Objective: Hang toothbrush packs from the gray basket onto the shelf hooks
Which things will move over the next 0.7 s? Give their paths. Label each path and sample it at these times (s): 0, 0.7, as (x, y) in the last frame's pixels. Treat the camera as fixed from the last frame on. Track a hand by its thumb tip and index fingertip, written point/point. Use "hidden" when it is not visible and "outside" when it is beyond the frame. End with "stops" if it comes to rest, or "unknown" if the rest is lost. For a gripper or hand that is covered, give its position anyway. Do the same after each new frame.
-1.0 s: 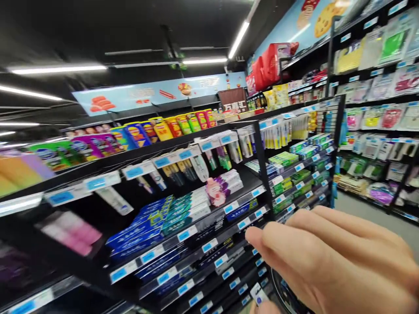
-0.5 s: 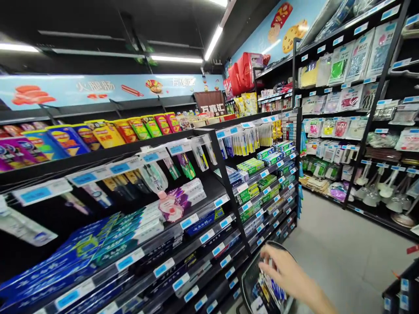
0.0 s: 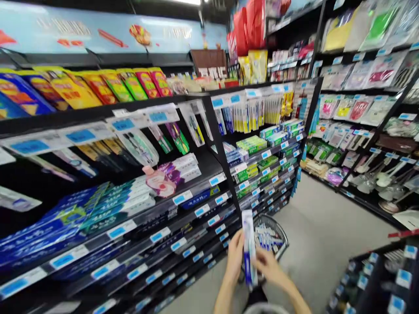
white and blue single toothbrush pack: (249, 248) (243, 210)
left hand: (245, 235)/(247, 231) (239, 216)/(241, 213)
right hand: (249, 255)/(247, 254) (245, 214)/(242, 218)

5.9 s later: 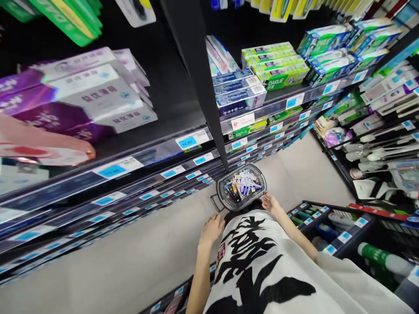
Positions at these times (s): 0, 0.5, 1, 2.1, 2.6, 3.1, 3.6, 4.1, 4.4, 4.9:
white and blue single toothbrush pack: hidden hidden hidden (254, 184) (254, 190) (239, 202) (237, 197) (228, 178) (225, 183) (215, 194)
left hand: (222, 220)/(222, 212) (231, 214)/(231, 207) (256, 201)/(257, 201) (239, 197)/(241, 198) (244, 207)/(245, 204) (231, 210)/(231, 209) (232, 213)/(231, 212) (227, 204)/(224, 198) (223, 207)/(221, 201) (219, 207)/(215, 199)
right hand: (264, 193)/(265, 194) (266, 192)/(266, 193) (259, 186)/(259, 186) (248, 184)/(249, 183) (255, 190)/(259, 194) (241, 198)/(243, 200) (232, 208)/(235, 207) (228, 188)/(227, 191) (226, 191)/(227, 198) (212, 209)/(215, 203)

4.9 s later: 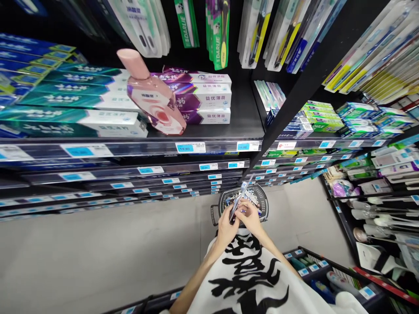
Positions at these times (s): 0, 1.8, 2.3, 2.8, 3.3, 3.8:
white and blue single toothbrush pack: (239, 200) (273, 195) (291, 184) (308, 175) (348, 109) (356, 84)
right hand: (235, 212)/(238, 208) (290, 193)/(277, 195) unknown

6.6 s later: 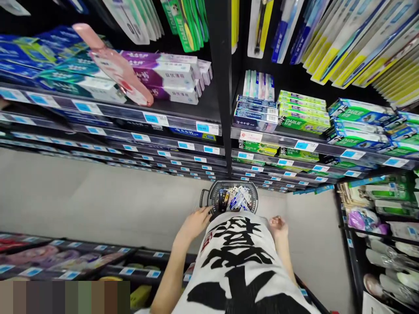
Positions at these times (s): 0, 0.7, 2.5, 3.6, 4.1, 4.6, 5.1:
yellow and blue twin toothbrush pack: hidden hidden hidden hidden hidden (120, 178) (97, 171)
left hand: (209, 214)/(213, 208) (224, 227)/(226, 220) (196, 234)/(197, 236) unknown
right hand: (275, 208)/(278, 217) (254, 203)/(256, 201) unknown

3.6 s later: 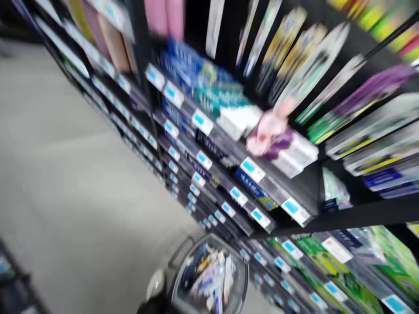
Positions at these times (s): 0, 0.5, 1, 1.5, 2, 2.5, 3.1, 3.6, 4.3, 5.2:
yellow and blue twin toothbrush pack: hidden hidden (197, 246) (189, 225) (192, 212) (199, 212) (203, 212) (197, 212) (197, 213) (161, 225)

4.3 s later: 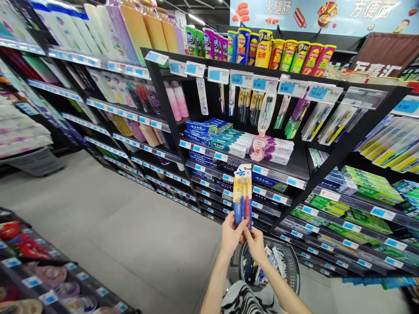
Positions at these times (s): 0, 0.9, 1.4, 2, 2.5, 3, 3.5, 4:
yellow and blue twin toothbrush pack: (242, 198) (231, 207) (223, 205) (244, 212) (278, 226) (259, 222) (232, 207) (243, 204)
left hand: (247, 219)/(242, 213) (232, 220)/(242, 219) (220, 226)/(213, 212) (247, 236)/(235, 220) (278, 250)/(269, 231) unknown
right hand: (244, 227)/(241, 238) (235, 240)/(234, 248) (227, 239)/(225, 241) (250, 248)/(246, 249) (281, 258)/(273, 254) (255, 250)/(252, 244) (214, 225)/(216, 227) (223, 216)/(225, 220)

